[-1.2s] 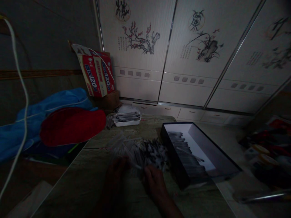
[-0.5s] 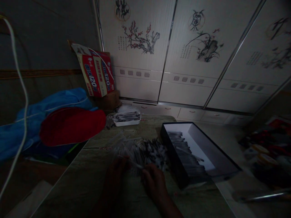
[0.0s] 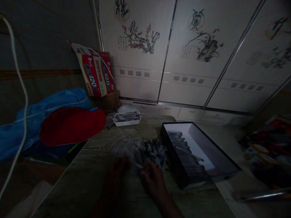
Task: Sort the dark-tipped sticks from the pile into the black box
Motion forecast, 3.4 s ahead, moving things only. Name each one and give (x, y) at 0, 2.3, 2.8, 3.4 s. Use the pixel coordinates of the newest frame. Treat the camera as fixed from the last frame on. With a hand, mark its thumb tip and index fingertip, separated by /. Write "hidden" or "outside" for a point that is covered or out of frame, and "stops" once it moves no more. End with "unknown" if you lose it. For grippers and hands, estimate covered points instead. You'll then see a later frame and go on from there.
right hand: (143, 170)/(143, 169) (158, 162)/(155, 161) (162, 160)/(158, 158) (181, 144)/(179, 142)

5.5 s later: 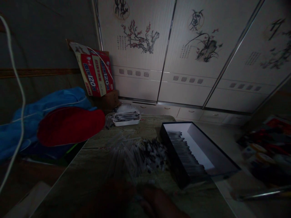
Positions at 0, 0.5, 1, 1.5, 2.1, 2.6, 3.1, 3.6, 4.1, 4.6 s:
translucent dark-tipped stick: (137, 196) (131, 175) (126, 157) (134, 164) stops
right hand: (140, 205)/(136, 197) (142, 205)/(139, 204) (160, 162)/(156, 164) (146, 164)/(144, 175) (142, 172)/(142, 174) (144, 170)/(143, 175) (146, 169)/(143, 172) (146, 169)/(143, 178) (144, 171)/(143, 172) (144, 172)/(144, 170)

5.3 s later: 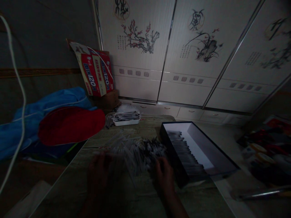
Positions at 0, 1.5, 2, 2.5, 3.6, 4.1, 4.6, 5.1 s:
translucent dark-tipped stick: hidden hidden hidden (189, 143) (139, 194) (133, 174) (129, 158) (134, 166)
right hand: (157, 161)/(155, 163) (184, 146)/(183, 146) (187, 155)/(187, 158) (187, 144)/(187, 144) (144, 199)/(141, 203) (163, 182)/(160, 183) (164, 165)/(162, 159) (142, 168)/(139, 183)

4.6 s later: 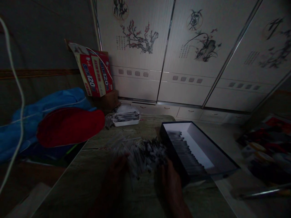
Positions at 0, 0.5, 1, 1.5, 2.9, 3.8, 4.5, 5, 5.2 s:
translucent dark-tipped stick: (129, 159) (134, 167) (136, 166) (136, 165) (136, 165) (115, 157) hidden hidden hidden
left hand: (127, 155)/(129, 154) (126, 157)/(128, 156) (127, 157)/(128, 159) (128, 158)/(129, 161) (128, 158)/(129, 161) (104, 153)/(110, 158) (127, 160)/(124, 155) (125, 162)/(124, 155) (126, 163)/(127, 156)
right hand: (164, 165)/(162, 159) (142, 169)/(139, 183) (142, 172)/(143, 173) (145, 169)/(143, 175) (143, 172)/(142, 172) (154, 167)/(151, 169) (164, 161)/(163, 159) (174, 156)/(171, 154) (179, 137)/(178, 136)

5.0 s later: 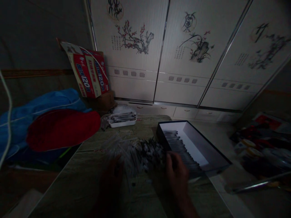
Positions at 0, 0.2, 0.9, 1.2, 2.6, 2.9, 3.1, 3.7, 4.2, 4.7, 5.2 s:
translucent dark-tipped stick: hidden hidden hidden hidden (137, 198) (132, 184) (130, 177) (124, 157) (132, 165) stops
right hand: (170, 155)/(167, 153) (175, 136)/(174, 136) (171, 145)/(168, 145) (176, 143)/(173, 143) (145, 207)/(138, 198) (142, 211)/(137, 201) unknown

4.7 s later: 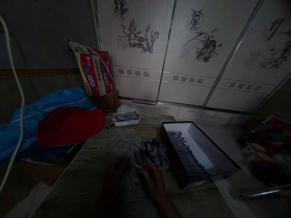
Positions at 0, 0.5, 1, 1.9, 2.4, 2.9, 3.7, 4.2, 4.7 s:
right hand: (143, 170)/(142, 173) (145, 169)/(142, 175) (145, 169)/(142, 177) (143, 171)/(142, 170) (143, 171)/(142, 173) (155, 161)/(152, 164) (166, 158)/(163, 157) (180, 147)/(175, 145) (180, 144)/(178, 145)

